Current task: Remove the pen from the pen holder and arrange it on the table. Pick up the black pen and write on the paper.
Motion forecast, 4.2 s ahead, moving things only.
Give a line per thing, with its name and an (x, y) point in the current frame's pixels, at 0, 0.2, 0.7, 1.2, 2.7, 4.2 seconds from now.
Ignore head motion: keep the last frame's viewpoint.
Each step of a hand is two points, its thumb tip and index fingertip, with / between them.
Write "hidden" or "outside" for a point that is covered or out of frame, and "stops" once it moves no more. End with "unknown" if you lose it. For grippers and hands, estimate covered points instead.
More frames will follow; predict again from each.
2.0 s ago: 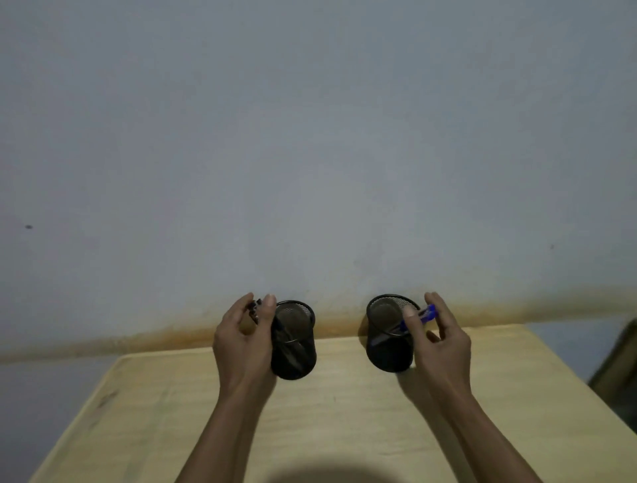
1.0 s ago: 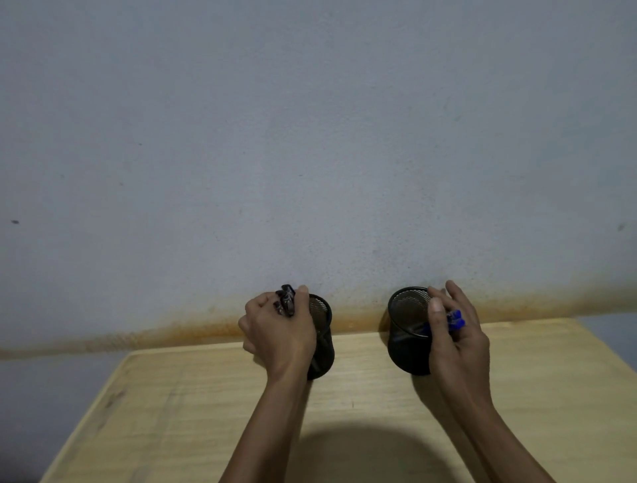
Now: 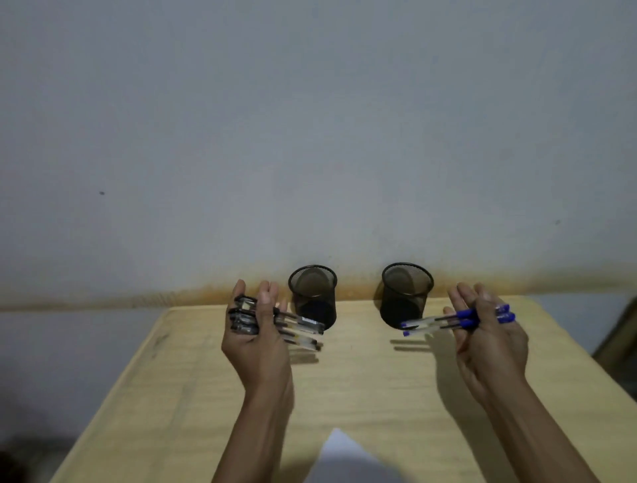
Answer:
black gel pen: (279, 337) (279, 374) (274, 382) (291, 402) (271, 422) (406, 417)
black gel pen: (278, 332) (279, 370) (275, 377) (294, 388) (284, 398) (284, 398)
black gel pen: (280, 322) (280, 361) (276, 369) (293, 382) (288, 368) (288, 368)
black gel pen: (282, 316) (282, 350) (280, 362) (287, 367) (284, 353) (284, 353)
pair of blue pens: (458, 320) (453, 354) (445, 367) (436, 368) stops
left hand: (265, 294)/(248, 283) (272, 328)/(239, 321) (273, 348)/(243, 338) (278, 360)/(248, 352) (214, 410)/(195, 393) (230, 417)/(226, 415)
right hand: (482, 295)/(475, 286) (464, 327)/(475, 317) (463, 340)/(470, 334) (462, 340)/(468, 335) (288, 412)/(310, 437) (366, 413)/(367, 410)

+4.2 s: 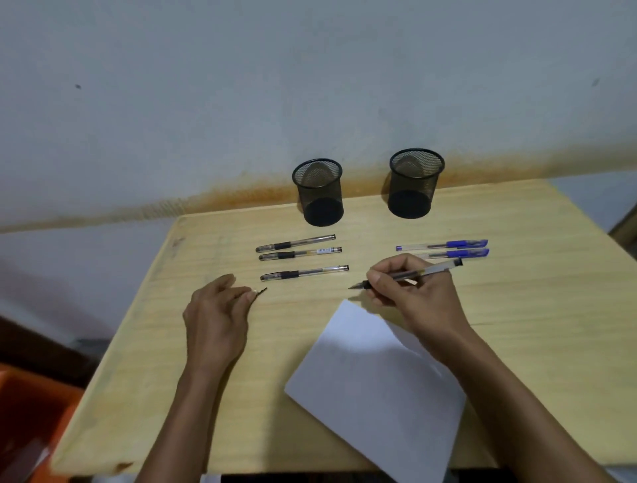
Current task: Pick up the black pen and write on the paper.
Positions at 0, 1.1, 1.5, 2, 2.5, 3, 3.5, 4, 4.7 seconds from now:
black gel pen: (410, 275) (341, 344) (338, 349) (337, 348) (342, 348) (342, 346) (344, 347) (348, 344) (405, 308)
clear pen cap: (256, 294) (240, 300) stops
left hand: (250, 294)/(247, 294) (285, 388)/(291, 365) (282, 382)/(292, 366) (279, 384)/(295, 360) (280, 383)/(296, 361) (280, 383)/(295, 360) (281, 383)/(295, 360) (282, 384)/(296, 360) (241, 321)/(239, 312)
right hand: (372, 277)/(374, 274) (299, 377)/(303, 370) (293, 378)/(302, 372) (291, 375)/(305, 374) (295, 379)/(310, 375) (296, 377)/(312, 372) (297, 373)/(315, 370) (299, 370)/(317, 365) (344, 314)/(347, 310)

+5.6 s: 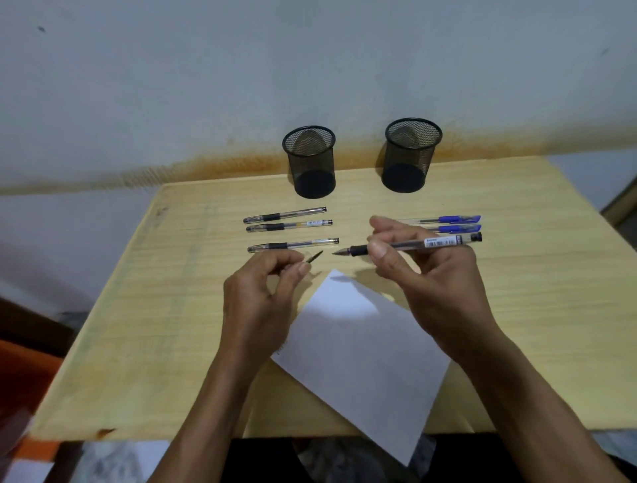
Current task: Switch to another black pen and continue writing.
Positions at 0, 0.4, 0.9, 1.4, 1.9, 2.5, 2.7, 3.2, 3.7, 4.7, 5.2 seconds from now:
black gel pen: (410, 245) (399, 259) (392, 259) (357, 266) (365, 222) (358, 227) (355, 229) (349, 233) stops
black gel pen: (294, 244) (294, 244) (294, 244) (294, 244) (294, 244) (294, 244) (287, 246) (297, 246) (375, 224) (399, 248) (363, 293)
clear pen cap: (310, 259) (318, 277) (320, 275) (301, 269) (350, 200) hidden hidden hidden hidden hidden hidden
clear pen cap: hidden hidden hidden hidden hidden hidden hidden (265, 245) (315, 240) (263, 267) (258, 265)
left hand: (300, 264)/(304, 260) (316, 278)/(319, 270) (326, 278)/(331, 272) (309, 269)/(311, 266) (263, 263)/(226, 242) (268, 271)/(226, 244) (268, 269)/(226, 242) (257, 260)/(237, 222) (315, 244)/(319, 236) (259, 261)/(258, 261) (289, 338)/(287, 311)
right hand: (372, 248)/(369, 243) (365, 262)/(368, 258) (358, 263)/(358, 259) (366, 267)/(376, 258) (382, 236)/(382, 242) (317, 243)/(320, 239) (292, 239)/(299, 238) (313, 243)/(319, 247) (359, 226)/(362, 220) (372, 248)/(369, 247) (317, 309)/(321, 302)

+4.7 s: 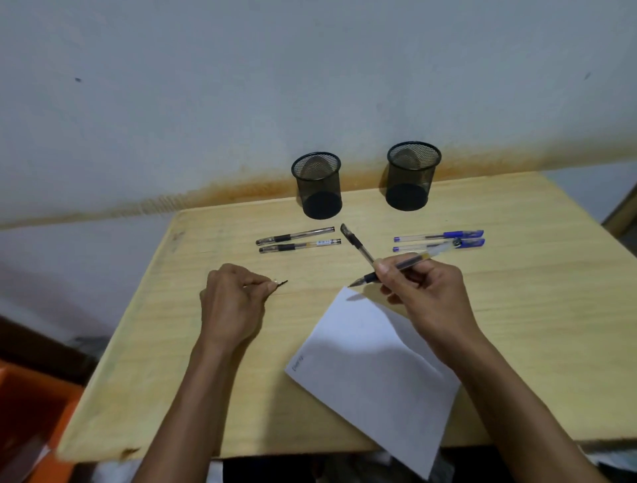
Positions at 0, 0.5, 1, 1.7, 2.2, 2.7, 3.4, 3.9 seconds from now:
black gel pen: (406, 264) (361, 309) (332, 322) (324, 326) (325, 323) (329, 323) (351, 304) (399, 309)
left hand: (272, 280)/(271, 280) (304, 354)/(301, 328) (301, 364)/(305, 343) (300, 364)/(306, 338) (301, 365)/(307, 338) (301, 364)/(306, 337) (296, 351)/(291, 319) (272, 287)/(268, 283)
right hand: (381, 264)/(377, 264) (330, 325)/(334, 318) (315, 347)/(320, 340) (311, 349)/(324, 346) (313, 342)/(328, 341) (315, 343)/(330, 340) (331, 316)/(342, 316) (359, 306)/(365, 298)

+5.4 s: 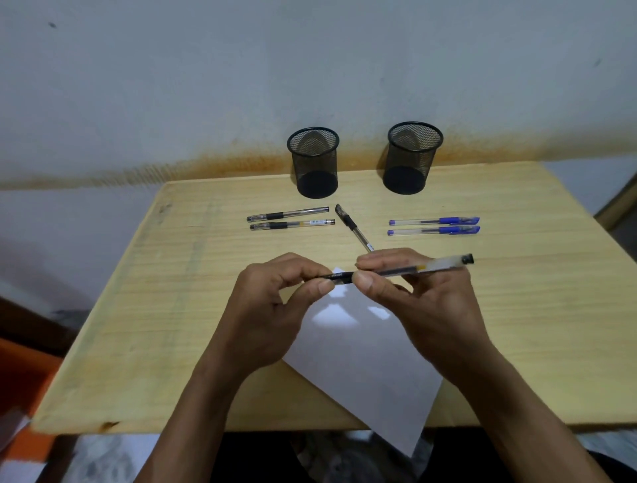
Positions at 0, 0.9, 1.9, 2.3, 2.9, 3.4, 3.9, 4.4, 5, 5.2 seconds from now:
black gel pen: (396, 271) (367, 221) hidden hidden (355, 235) stops
black gel pen: (293, 224) (293, 224) (286, 225) (281, 232) (376, 249) (411, 228) (409, 247) (362, 281) (349, 288) (349, 289)
clear pen cap: (328, 278) (351, 202) hidden hidden hidden hidden hidden hidden hidden hidden
clear pen cap: hidden hidden (258, 226) (251, 232) (318, 264) (254, 264) (258, 267) (249, 268) stops
left hand: (325, 279)/(332, 275) (274, 274)/(248, 259) (272, 272)/(249, 251) (266, 268)/(235, 239) (318, 267)/(321, 259) (248, 266)/(252, 264) (254, 263)/(249, 258) (292, 334)/(287, 307) (290, 334)/(295, 295) (291, 333)/(296, 294)
right hand: (359, 280)/(361, 269) (377, 229)/(382, 237) (307, 216)/(310, 215) (303, 232)/(310, 231) (354, 251)/(352, 248) (389, 228)/(389, 235) (386, 246)/(383, 251) (319, 311)/(318, 301) (309, 318)/(312, 310) (308, 317)/(317, 312)

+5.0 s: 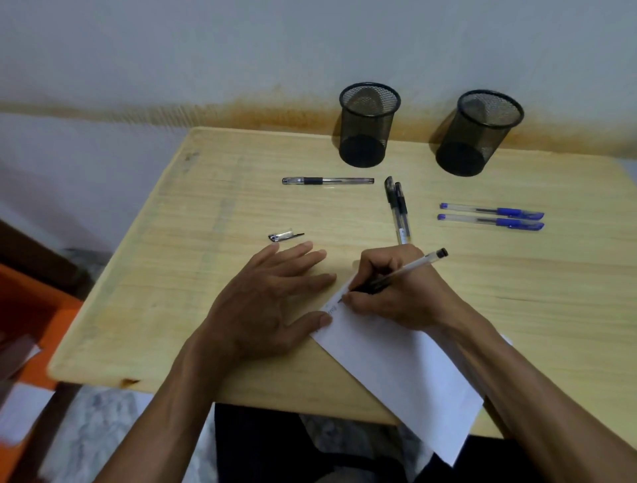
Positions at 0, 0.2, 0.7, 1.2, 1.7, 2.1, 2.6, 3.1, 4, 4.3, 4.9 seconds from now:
black gel pen: (396, 273) (396, 274) (399, 270) (398, 269) (402, 267) (404, 267) (402, 268) (461, 248) (511, 253) (511, 254) (465, 258)
clear pen cap: (285, 236) (285, 236) (285, 236) (285, 236) (285, 236) (285, 236) (285, 236) (285, 236) (364, 246) (382, 253) (379, 248)
left hand: (327, 314)/(334, 272) (328, 313)/(334, 271) (330, 314)/(334, 271) (330, 312)/(334, 270) (330, 313)/(335, 270) (330, 314)/(335, 271) (330, 314)/(335, 270) (291, 243)/(286, 223) (358, 256)/(357, 237) (375, 262)/(380, 245) (380, 255)/(387, 241)
right hand: (347, 299)/(355, 292) (347, 298)/(359, 295) (351, 294)/(365, 291) (351, 293)/(365, 292) (354, 291)/(370, 290) (355, 290)/(370, 289) (356, 290)/(372, 288) (387, 255)/(403, 251) (451, 249)/(455, 240) (461, 254)/(451, 244) (435, 257)/(438, 246)

